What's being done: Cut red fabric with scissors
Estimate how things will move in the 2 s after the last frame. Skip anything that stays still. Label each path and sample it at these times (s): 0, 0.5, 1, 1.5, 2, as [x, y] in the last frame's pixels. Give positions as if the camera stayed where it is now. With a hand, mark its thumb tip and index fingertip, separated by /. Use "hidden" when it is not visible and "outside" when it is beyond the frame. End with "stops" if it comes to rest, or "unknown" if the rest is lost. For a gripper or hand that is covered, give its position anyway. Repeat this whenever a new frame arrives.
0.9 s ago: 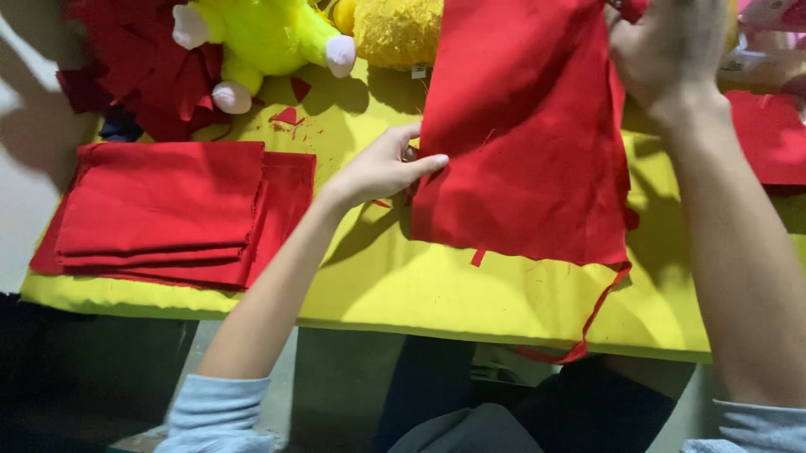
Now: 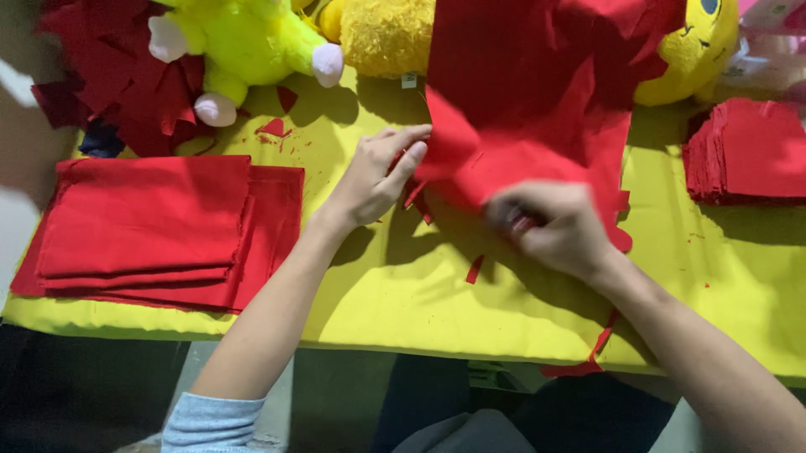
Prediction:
large red fabric sheet: [535, 101] [540, 84] [652, 95] [662, 91] [641, 86]
small dark scissors: [516, 220] [642, 180] [781, 135] outside [761, 146]
small white flat piece: hidden hidden hidden [466, 133] [448, 97]
left hand: [420, 149]/[438, 133] [414, 167]/[431, 162] [499, 156]/[477, 116] [464, 157]/[455, 113] [413, 127]/[422, 115]
right hand: [516, 214]/[498, 200] [574, 175]/[563, 169] [740, 144]/[753, 118] [771, 151]/[790, 116] [722, 140]/[743, 113]

